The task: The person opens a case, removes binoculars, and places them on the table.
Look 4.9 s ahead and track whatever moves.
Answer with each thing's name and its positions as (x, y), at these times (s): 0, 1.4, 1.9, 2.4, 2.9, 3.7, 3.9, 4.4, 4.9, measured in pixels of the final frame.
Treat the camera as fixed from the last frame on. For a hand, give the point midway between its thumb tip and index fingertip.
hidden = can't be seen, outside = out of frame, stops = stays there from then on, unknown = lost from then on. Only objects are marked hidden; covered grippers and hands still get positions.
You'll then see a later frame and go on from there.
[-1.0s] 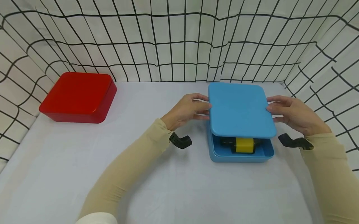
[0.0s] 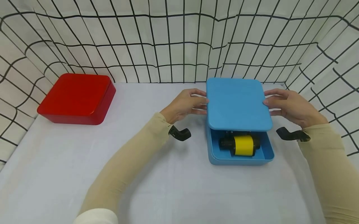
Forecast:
blue square lid: (238, 104) (236, 95) (234, 91) (233, 87) (232, 86) (231, 86) (230, 86) (230, 88) (228, 90)
left hand: (201, 99) (200, 91) (199, 86) (199, 83) (199, 82) (198, 81) (198, 81) (199, 83) (198, 86)
right hand: (255, 98) (252, 89) (249, 85) (248, 82) (247, 81) (244, 82) (243, 82) (242, 83) (241, 86)

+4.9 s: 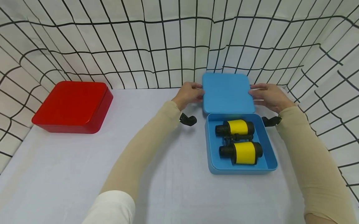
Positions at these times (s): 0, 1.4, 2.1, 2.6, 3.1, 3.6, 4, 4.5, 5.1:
blue square lid: (228, 94) (225, 100) (224, 103) stops
left hand: (196, 90) (195, 100) (193, 102) (192, 97) (189, 93) (188, 94) (189, 99) (196, 110) (201, 125)
right hand: (241, 89) (237, 96) (237, 98) (236, 96) (238, 96) (240, 97) (242, 98) (244, 101) (243, 110)

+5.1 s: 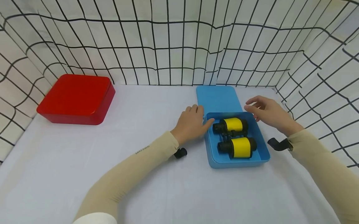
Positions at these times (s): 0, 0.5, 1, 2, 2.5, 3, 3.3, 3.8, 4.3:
left hand: (200, 119) (203, 125) (202, 126) stops
right hand: (238, 106) (228, 123) (227, 129) (221, 138) (223, 138) (221, 137) (222, 138) (222, 137) (224, 135)

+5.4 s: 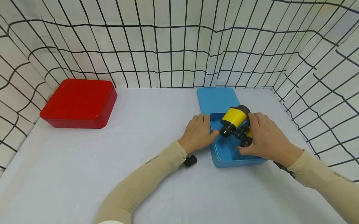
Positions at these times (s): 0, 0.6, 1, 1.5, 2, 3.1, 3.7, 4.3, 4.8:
yellow and black binoculars: (241, 124) (245, 122) (249, 119) (256, 118) (264, 116) (282, 114) (282, 119) (279, 125) (274, 127)
right hand: (236, 132) (238, 129) (244, 126) (251, 124) (258, 122) (279, 121) (281, 126) (277, 130) (270, 132)

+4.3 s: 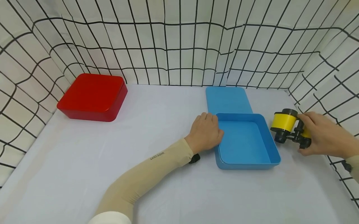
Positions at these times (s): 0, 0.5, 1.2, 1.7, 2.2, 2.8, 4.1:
yellow and black binoculars: (292, 129) (286, 130) (282, 130) stops
right hand: (290, 134) (281, 136) (278, 134) (276, 132) (276, 133) (277, 133) (274, 131)

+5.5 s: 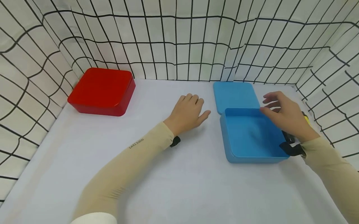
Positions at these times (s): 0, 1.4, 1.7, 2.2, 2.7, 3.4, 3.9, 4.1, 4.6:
left hand: (197, 109) (101, 74) (88, 73) (70, 70) (64, 75) (65, 83) unknown
right hand: (255, 102) (187, 80) (172, 84) (152, 89) (135, 92) (120, 93) (121, 92) (121, 93) (125, 97)

